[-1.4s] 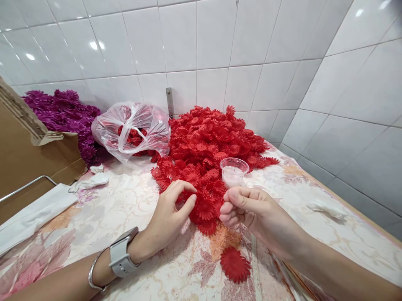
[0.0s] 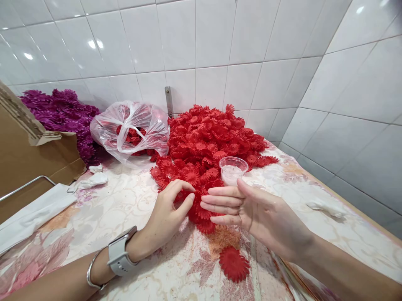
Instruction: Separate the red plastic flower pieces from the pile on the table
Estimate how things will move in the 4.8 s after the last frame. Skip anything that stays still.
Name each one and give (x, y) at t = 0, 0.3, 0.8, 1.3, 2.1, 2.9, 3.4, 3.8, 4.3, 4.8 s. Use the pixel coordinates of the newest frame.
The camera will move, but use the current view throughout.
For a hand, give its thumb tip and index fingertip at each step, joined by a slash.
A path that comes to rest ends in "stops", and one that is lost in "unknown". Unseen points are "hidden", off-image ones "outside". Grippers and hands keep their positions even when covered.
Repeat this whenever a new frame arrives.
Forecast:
red plastic flower piece: (234, 263) (234, 263) (234, 263) (227, 227) hidden hidden hidden hidden hidden hidden
bunch of red plastic flower pieces: (199, 201) (199, 201) (199, 201) (199, 201) (183, 173) (189, 118) (194, 119) (197, 119) hidden hidden
left hand: (192, 193)/(196, 195) (192, 194)/(196, 196) (188, 191)/(193, 187) (186, 179)/(186, 163) (190, 198)/(183, 159) (196, 125)/(197, 122) unknown
right hand: (233, 177)/(212, 191) (231, 177)/(210, 190) (235, 173)/(216, 189) (227, 234)/(212, 229) (189, 186)/(187, 164) (187, 124)/(190, 114) unknown

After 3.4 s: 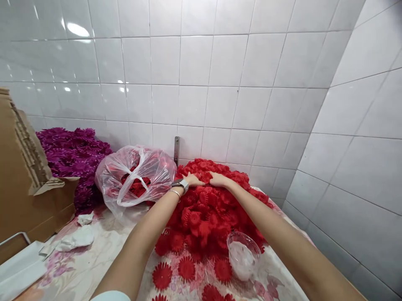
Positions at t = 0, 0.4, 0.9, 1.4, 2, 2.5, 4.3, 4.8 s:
small bunch of red plastic flower pieces: hidden hidden hidden hidden (189, 263) (208, 167) hidden hidden

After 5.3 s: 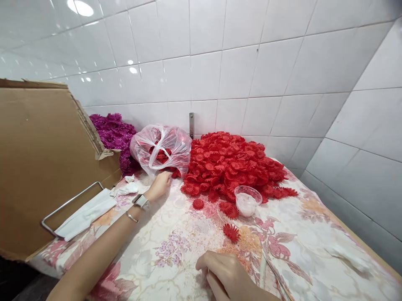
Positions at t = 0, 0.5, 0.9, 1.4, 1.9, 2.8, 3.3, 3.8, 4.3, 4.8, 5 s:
red plastic flower piece: (175, 173) (174, 172) (194, 188) (214, 213) (211, 207) (189, 203) (197, 198) (192, 194) (192, 198) (189, 200) (183, 199)
left hand: (173, 177)/(176, 177) (176, 172)/(174, 169) (199, 194)/(195, 193) (217, 231)/(219, 207) (212, 212)/(212, 202) (192, 193)/(194, 206) (195, 190)/(202, 192) (198, 192)/(200, 199) (194, 190)/(196, 193) (193, 189)/(196, 202) (190, 190)/(182, 205)
right hand: (210, 273)/(200, 282) (211, 267)/(203, 278) (212, 260)/(204, 265) (216, 223)/(217, 211) (219, 218)/(220, 212) (216, 224)/(213, 227) (217, 227)/(214, 228) (216, 228)/(214, 229) (216, 229)/(213, 231) stops

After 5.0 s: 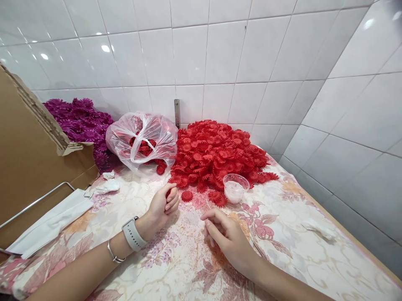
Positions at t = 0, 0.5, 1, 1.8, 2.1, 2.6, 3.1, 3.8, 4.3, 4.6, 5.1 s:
red plastic flower piece: hidden hidden hidden hidden (221, 221) (219, 219) (237, 214) (206, 207) (201, 216) (203, 217) (208, 219)
red plastic flower piece: (168, 194) (173, 200) (177, 197) hidden hidden hidden hidden hidden hidden (191, 207) (198, 204)
left hand: (177, 183)/(169, 200) (182, 183)/(187, 188) (181, 188)/(183, 189) (200, 216)/(206, 198) (204, 226)/(213, 222) (203, 216)/(209, 214) (222, 240)/(229, 221) (205, 201)/(213, 195) (204, 201)/(214, 195) (205, 203)/(205, 195) (208, 212)/(213, 201)
right hand: (206, 222)/(203, 224) (205, 223)/(203, 224) (205, 221)/(203, 223) (206, 222)/(203, 225) (216, 208)/(220, 206) (220, 216)/(219, 212) (244, 214)/(235, 213) (212, 224)/(206, 221) (209, 223)/(199, 210) (213, 216)/(205, 210) (206, 226)/(203, 209)

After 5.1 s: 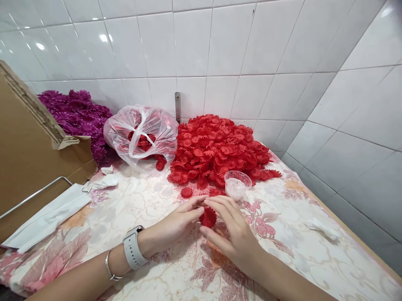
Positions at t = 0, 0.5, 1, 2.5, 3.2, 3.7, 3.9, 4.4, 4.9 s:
red plastic flower piece: (208, 217) (221, 222) (221, 221) (220, 210) (217, 216) (203, 207) (203, 205) (203, 206) (204, 210)
left hand: (208, 209)/(213, 199) (198, 201)/(199, 195) (208, 210)/(207, 210) (203, 201)/(203, 199) (213, 217)/(217, 208) (204, 205)/(199, 208) (200, 202)/(203, 202) (201, 200)/(205, 201) (202, 201)/(209, 202)
right hand: (206, 224)/(203, 207) (217, 220)/(213, 212) (223, 224)/(211, 215) (216, 212)/(216, 216) (211, 202)/(215, 235) (222, 190)/(225, 201) (237, 179)/(232, 183) (236, 181)/(231, 187) (209, 202)/(200, 205)

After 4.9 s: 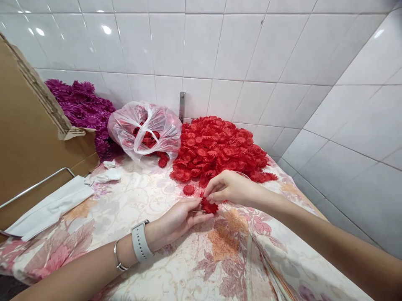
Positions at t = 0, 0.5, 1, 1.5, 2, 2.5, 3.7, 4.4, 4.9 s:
red plastic flower piece: (209, 206) (209, 207) (207, 205) (209, 203) (209, 205) (208, 205) (216, 203) (222, 206) (223, 205)
left hand: (206, 197)/(213, 198) (206, 201)/(212, 200) (207, 203)/(215, 201) (205, 202)/(212, 201) (207, 202)/(211, 201) (207, 203)/(214, 201) (212, 202)/(213, 204) (207, 194)/(207, 207) (208, 193)/(209, 207)
right hand: (212, 198)/(204, 201) (214, 198)/(202, 203) (211, 201)/(213, 214) (213, 203)/(207, 206) (206, 196)/(209, 206) (206, 183)/(206, 206) (211, 196)/(210, 208) (217, 211)/(220, 204) (218, 200)/(219, 203)

